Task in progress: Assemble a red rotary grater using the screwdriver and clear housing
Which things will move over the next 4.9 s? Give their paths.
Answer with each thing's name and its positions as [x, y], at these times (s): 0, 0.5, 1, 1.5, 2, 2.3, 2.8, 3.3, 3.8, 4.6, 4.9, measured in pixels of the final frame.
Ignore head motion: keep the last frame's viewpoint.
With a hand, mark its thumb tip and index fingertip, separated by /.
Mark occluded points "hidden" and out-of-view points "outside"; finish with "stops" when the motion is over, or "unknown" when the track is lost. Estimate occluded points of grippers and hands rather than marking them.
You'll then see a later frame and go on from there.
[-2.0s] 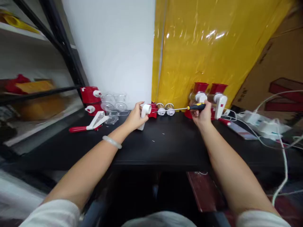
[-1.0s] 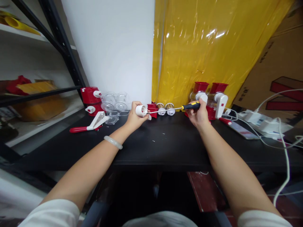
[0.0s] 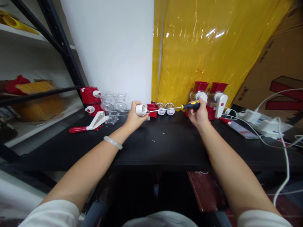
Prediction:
white crank handle with red grip: [142, 111] [142, 111] [142, 111] [142, 113] [139, 117] [138, 118] stops
black and yellow screwdriver: [182, 108] [182, 107] [182, 107] [181, 107] [177, 107] [175, 108] stops
left hand: [148, 115]/[141, 106] [148, 115]/[141, 106] [145, 114]/[140, 105] [147, 113]/[145, 104] [145, 115]/[141, 107] [143, 115]/[141, 110] stops
right hand: [202, 95]/[195, 104] [202, 95]/[196, 104] [202, 95]/[195, 104] [201, 95]/[195, 104] [192, 97]/[191, 103] [189, 102]/[188, 103] [186, 102]/[185, 107] [186, 105]/[185, 108] [188, 103]/[185, 107] [186, 103]/[185, 107] [184, 106]/[186, 106]

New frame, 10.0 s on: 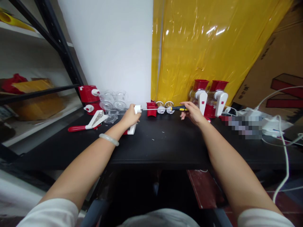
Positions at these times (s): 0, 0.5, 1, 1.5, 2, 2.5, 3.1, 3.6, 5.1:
right hand: [184, 104]/[181, 104] [183, 106]/[183, 104] [182, 108]/[183, 104] [182, 104]/[183, 110] [182, 106]/[184, 107] [182, 105]/[184, 107] [182, 104]/[186, 109] [181, 106]/[184, 106] [180, 109]/[181, 108]

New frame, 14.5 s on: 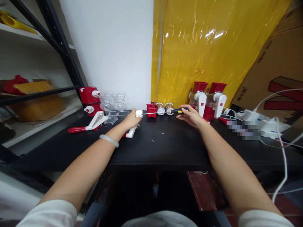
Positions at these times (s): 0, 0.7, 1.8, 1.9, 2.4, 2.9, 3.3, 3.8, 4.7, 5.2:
right hand: [181, 109]/[182, 107] [180, 108]/[182, 115] [179, 109]/[181, 116] [179, 109]/[181, 115] [180, 109]/[181, 111] [179, 109]/[182, 114] [180, 111]/[180, 110] [179, 110]/[182, 115] [178, 110]/[181, 112] [178, 113]/[179, 113]

